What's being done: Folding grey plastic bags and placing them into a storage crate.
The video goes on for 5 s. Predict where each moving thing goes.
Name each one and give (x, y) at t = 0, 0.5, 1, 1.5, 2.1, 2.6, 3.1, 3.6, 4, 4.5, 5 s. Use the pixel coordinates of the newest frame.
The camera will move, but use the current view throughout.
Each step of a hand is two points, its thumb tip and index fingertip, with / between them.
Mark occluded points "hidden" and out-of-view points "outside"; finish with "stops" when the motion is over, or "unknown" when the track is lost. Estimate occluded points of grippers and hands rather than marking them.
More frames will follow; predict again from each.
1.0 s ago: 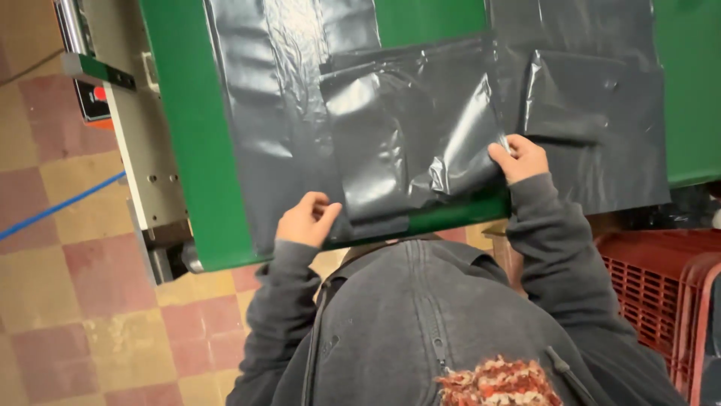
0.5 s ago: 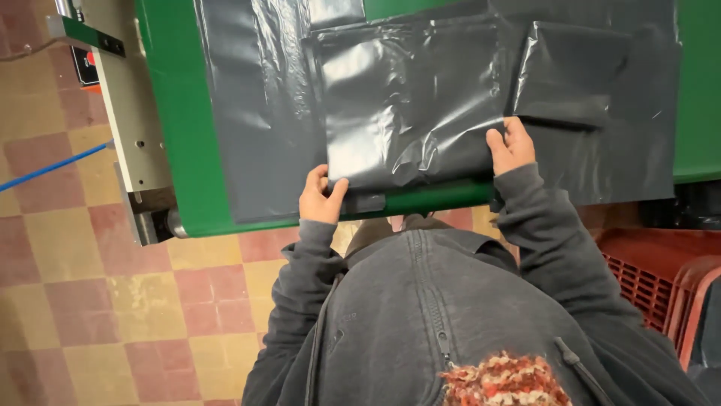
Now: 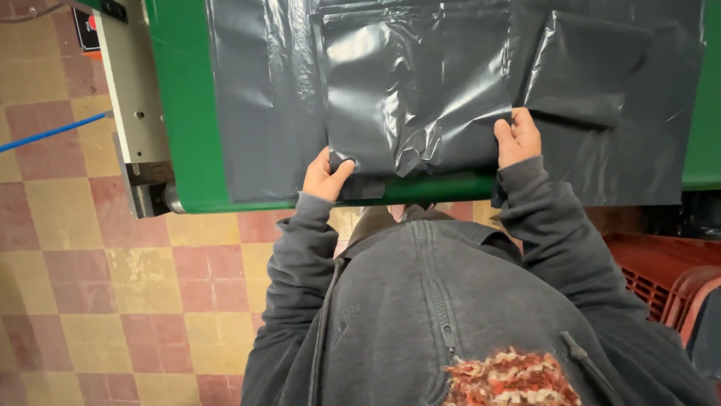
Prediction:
grey plastic bag: (415, 92) (410, 98) (414, 97) (417, 100) (410, 103) (406, 105) (401, 104) (410, 103) (404, 141) (412, 142) (453, 130)
left hand: (351, 162)/(350, 153) (327, 177)/(338, 164) (340, 177)/(342, 161) (333, 166)/(342, 158) (357, 186)/(350, 170) (357, 183)/(343, 175) (368, 168)/(341, 142) (429, 134)/(415, 103) (289, 140)/(339, 130) (369, 187)/(347, 163) (420, 211)/(412, 200)
right hand: (498, 122)/(498, 119) (489, 148)/(510, 126) (498, 143)/(517, 121) (514, 142)/(529, 126) (487, 157)/(511, 126) (492, 150)/(516, 114) (484, 98)/(494, 65) (438, 50)/(443, 19) (482, 135)/(465, 129) (486, 155)/(470, 137) (420, 213)/(405, 192)

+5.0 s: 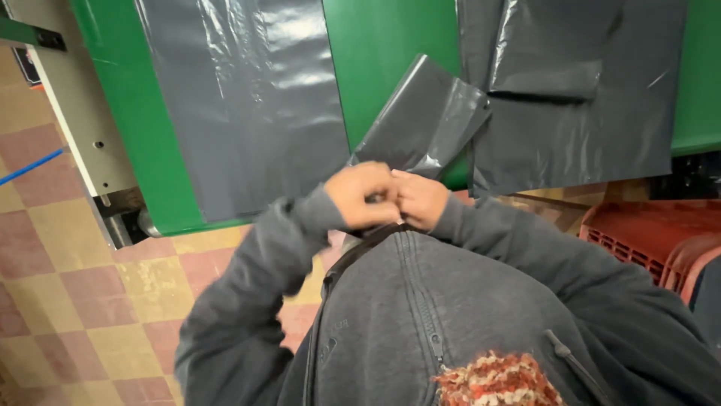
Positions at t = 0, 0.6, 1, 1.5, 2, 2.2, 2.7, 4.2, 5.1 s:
grey plastic bag: (248, 85) (248, 85) (248, 85) (211, 81) (192, 71) (242, 41) (250, 32) (300, 102) (306, 81)
left hand: (395, 215)/(388, 203) (400, 118)/(380, 124) (303, 221)/(275, 170) (245, 210)/(232, 189) (141, 115)/(142, 107) outside outside (255, 87)/(261, 101) (276, 100)/(258, 88)
right hand: (400, 213)/(381, 194) (469, 156)/(464, 146) (344, 213)/(316, 171) (313, 183)/(293, 163) (309, 86)/(305, 68) outside outside (322, 131)/(320, 124) (353, 131)/(374, 86)

